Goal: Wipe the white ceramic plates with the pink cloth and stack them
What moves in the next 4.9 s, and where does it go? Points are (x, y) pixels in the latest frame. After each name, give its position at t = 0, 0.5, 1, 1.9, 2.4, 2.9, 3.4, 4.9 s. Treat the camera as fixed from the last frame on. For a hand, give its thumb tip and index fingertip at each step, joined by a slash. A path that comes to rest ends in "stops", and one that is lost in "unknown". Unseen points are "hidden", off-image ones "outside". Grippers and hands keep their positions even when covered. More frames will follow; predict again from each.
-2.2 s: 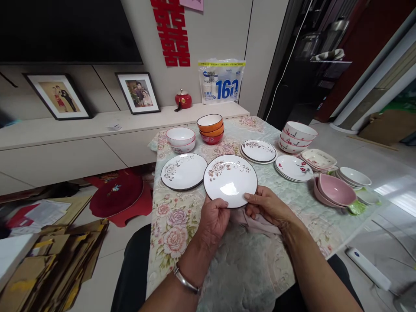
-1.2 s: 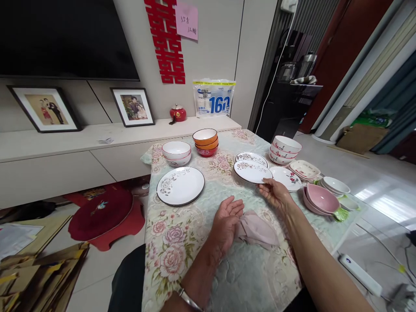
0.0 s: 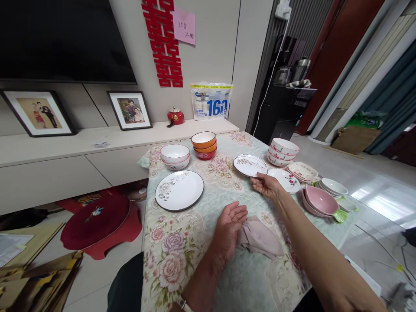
white floral plate with dark rim: (179, 190) (179, 190) (179, 190) (180, 190) (185, 191) (221, 185) (232, 198) (250, 215)
pink cloth: (260, 237) (260, 237) (260, 237) (260, 237) (260, 237) (260, 237) (251, 245) (235, 213)
left hand: (246, 221)/(240, 204) (246, 221)/(242, 205) (248, 218)/(243, 205) (241, 227)/(240, 205) (242, 225)/(240, 206) (245, 218)/(235, 198) (235, 218)/(226, 195) (247, 231)/(242, 203)
right hand: (256, 174)/(254, 175) (256, 173)/(253, 177) (252, 175)/(251, 179) (197, 188)/(204, 191) (203, 190)/(205, 189) (238, 188)/(244, 190) (246, 223)/(246, 224) (237, 210)/(229, 209)

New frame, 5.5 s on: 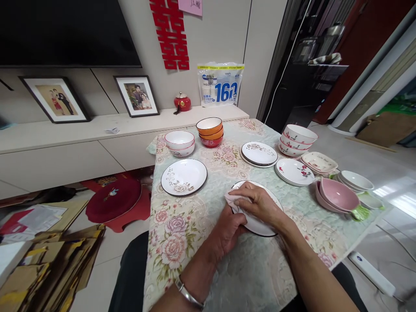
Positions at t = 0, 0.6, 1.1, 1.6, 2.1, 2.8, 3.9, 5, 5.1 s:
white floral plate with dark rim: (256, 209) (258, 209) (252, 202) (257, 211) (256, 212) (256, 217) (253, 212) (252, 210) (249, 207)
pink cloth: (235, 203) (238, 204) (253, 188) (255, 187) (245, 190) (239, 193) (234, 203) (250, 189) (249, 189)
left hand: (249, 223)/(248, 196) (252, 221)/(241, 193) (251, 217)/(234, 191) (246, 224)/(240, 193) (246, 224)/(240, 194) (245, 226)/(242, 196) (247, 224)/(240, 195) (245, 216)/(237, 195) (245, 216)/(235, 194)
right hand: (237, 199)/(228, 193) (242, 198)/(232, 192) (256, 189)/(252, 185) (258, 187)/(255, 183) (248, 191)/(242, 185) (243, 194)/(236, 188) (239, 199)/(232, 193) (254, 189)/(253, 185) (251, 190)/(251, 186)

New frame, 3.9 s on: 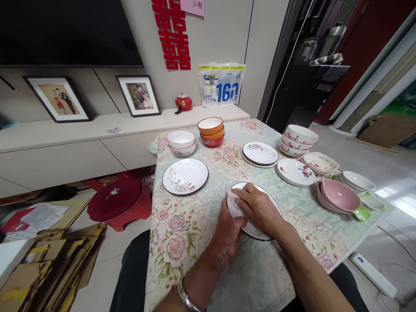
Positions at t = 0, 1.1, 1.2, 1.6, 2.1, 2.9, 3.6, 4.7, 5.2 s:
pink cloth: (235, 203) (251, 188) (250, 188) (237, 200) (236, 204) (249, 190) stops
right hand: (240, 198)/(233, 193) (255, 189)/(254, 185) (252, 189)/(252, 186) (241, 197)/(234, 190) (240, 198)/(232, 191) (250, 191)/(248, 187) stops

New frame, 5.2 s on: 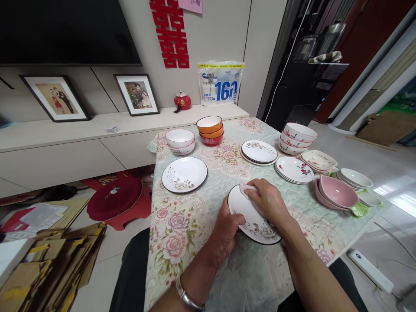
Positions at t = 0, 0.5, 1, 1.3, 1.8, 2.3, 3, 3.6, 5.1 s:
pink cloth: (246, 189) (249, 198) (245, 200) (241, 192) (245, 190) (249, 186) (240, 192) (236, 198) (243, 190)
right hand: (248, 190)/(247, 186) (248, 195)/(245, 193) (245, 197)/(241, 195) (246, 191)/(245, 191) (246, 190)/(243, 185) (252, 187)/(250, 184) (243, 193)/(237, 188) (240, 197)/(232, 191) (249, 189)/(242, 184)

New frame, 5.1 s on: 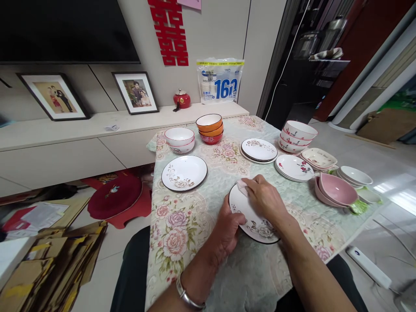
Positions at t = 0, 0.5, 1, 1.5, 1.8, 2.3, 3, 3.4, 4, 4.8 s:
pink cloth: (242, 188) (232, 198) (255, 186) (234, 190) (244, 185) (249, 185) (250, 190) (239, 195) (244, 191) (249, 187)
left hand: (246, 223)/(243, 191) (246, 223)/(244, 193) (247, 214)/(239, 190) (247, 224)/(244, 192) (247, 224)/(244, 191) (248, 218)/(240, 190) (248, 221)/(244, 192) (246, 219)/(240, 190) (244, 219)/(236, 193) (247, 220)/(243, 192)
right hand: (249, 187)/(242, 182) (238, 194)/(228, 188) (261, 185)/(259, 186) (240, 191)/(233, 185) (249, 188)/(244, 182) (254, 186)/(251, 181) (253, 189)/(249, 185) (243, 194)/(238, 190) (247, 190)/(243, 187) (251, 186)/(249, 186)

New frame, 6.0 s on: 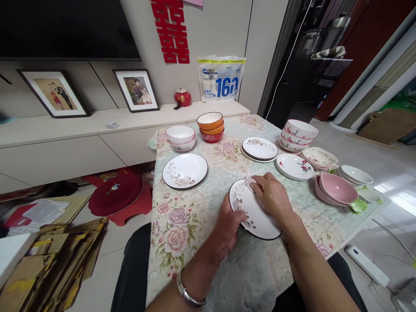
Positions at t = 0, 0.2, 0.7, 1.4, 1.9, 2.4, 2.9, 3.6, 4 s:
pink cloth: (251, 183) (236, 193) (251, 183) (249, 185) (250, 188) (257, 182) (252, 183) (252, 182) (242, 185)
right hand: (253, 184)/(250, 181) (240, 191)/(233, 186) (254, 184)/(254, 184) (250, 187)/(247, 182) (252, 187)/(250, 182) (258, 180)/(256, 179) (254, 183)/(250, 182) (256, 183)/(254, 183) (245, 187)/(241, 183)

